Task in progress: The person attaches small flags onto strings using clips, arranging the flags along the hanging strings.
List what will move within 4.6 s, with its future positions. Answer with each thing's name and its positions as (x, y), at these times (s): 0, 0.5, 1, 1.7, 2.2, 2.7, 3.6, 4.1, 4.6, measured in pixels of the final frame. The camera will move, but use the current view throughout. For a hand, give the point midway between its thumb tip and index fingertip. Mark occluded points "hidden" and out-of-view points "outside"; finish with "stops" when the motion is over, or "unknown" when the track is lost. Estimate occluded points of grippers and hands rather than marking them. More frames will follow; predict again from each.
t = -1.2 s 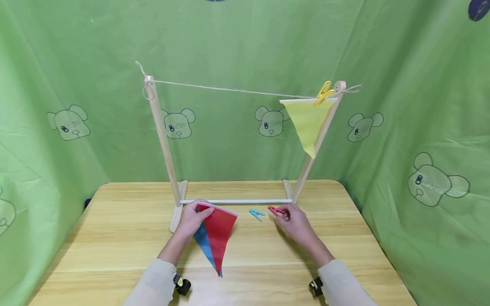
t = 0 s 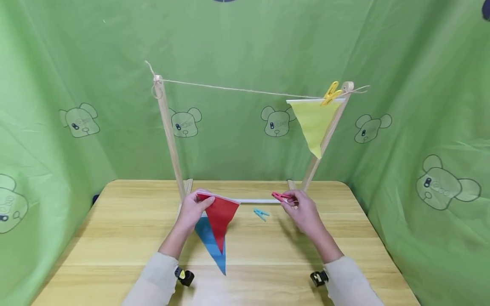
red triangular flag: (220, 216) (220, 212) (223, 204) (223, 194) (226, 186) (231, 179) (236, 169) (242, 163) (249, 153)
red clothespin: (281, 198) (281, 192) (278, 184) (276, 167) (277, 158) (279, 150) (283, 137) (283, 127) (281, 118)
left hand: (226, 195) (225, 192) (226, 184) (227, 175) (228, 168) (232, 161) (239, 150) (243, 143) (250, 133)
right hand: (294, 199) (295, 193) (291, 185) (290, 169) (292, 161) (295, 151) (300, 139) (301, 129) (300, 120)

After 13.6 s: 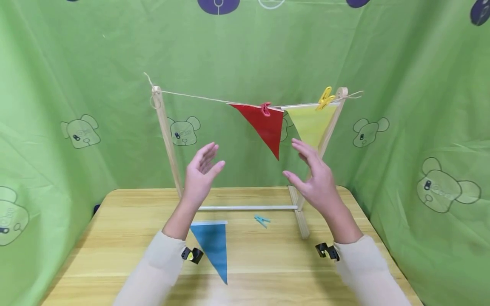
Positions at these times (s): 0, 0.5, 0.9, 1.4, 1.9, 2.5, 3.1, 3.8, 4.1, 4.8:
left hand: (231, 151) (229, 171) (226, 184) (223, 199) (217, 209) (215, 217) (213, 219) (213, 224) (213, 224) (215, 227)
right hand: (299, 158) (296, 175) (292, 188) (286, 201) (282, 206) (276, 213) (274, 217) (274, 219) stops

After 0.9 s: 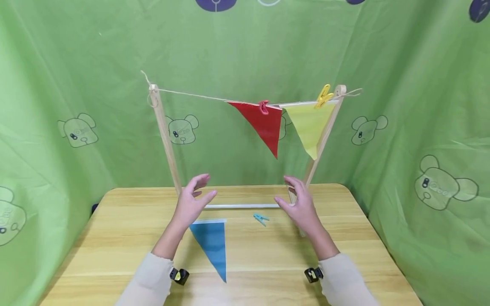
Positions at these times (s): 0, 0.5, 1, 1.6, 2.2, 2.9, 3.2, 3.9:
left hand: (225, 182) (222, 198) (216, 208) (214, 216) (212, 218) (212, 222) (212, 223) (214, 226)
right hand: (291, 187) (285, 199) (281, 204) (275, 211) (273, 215) (273, 217) stops

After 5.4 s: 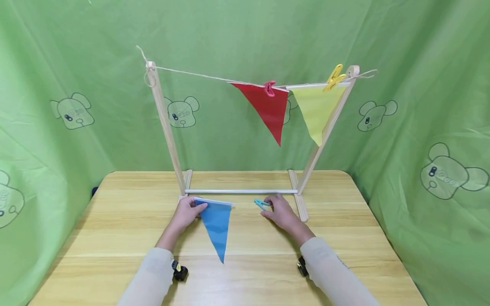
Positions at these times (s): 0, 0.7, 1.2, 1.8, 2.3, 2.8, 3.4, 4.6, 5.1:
blue triangular flag: (217, 224) (217, 225) (216, 226) (217, 224) (217, 218) (214, 211) (211, 199) (206, 172) (203, 163)
light blue clothespin: (262, 204) (262, 204) (262, 205) (262, 204) (264, 196) (263, 189) (263, 177) (259, 156) (255, 148)
left hand: (219, 203) (218, 204) (219, 205) (219, 204) (218, 199) (216, 193) (213, 182) (206, 156) (202, 146)
right hand: (274, 207) (275, 207) (275, 208) (276, 204) (279, 197) (277, 190) (278, 178) (276, 157) (273, 149)

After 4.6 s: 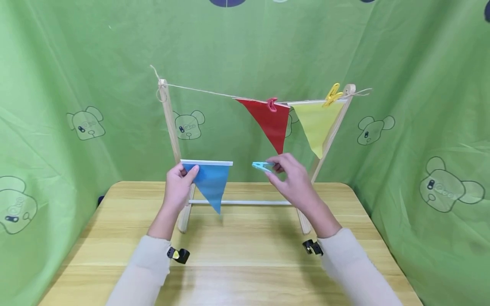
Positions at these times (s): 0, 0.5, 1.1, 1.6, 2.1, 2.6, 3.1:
blue triangular flag: (211, 181) (208, 172) (209, 163) (208, 153) (211, 145) (213, 138) (213, 135)
light blue clothespin: (262, 167) (258, 158) (255, 148) (253, 136) (251, 124) (247, 105) (244, 92)
left hand: (211, 166) (207, 156) (205, 143) (203, 133) (206, 124) (206, 115) (207, 112)
right hand: (278, 168) (275, 160) (272, 150) (271, 138) (269, 125) (265, 104) (262, 93)

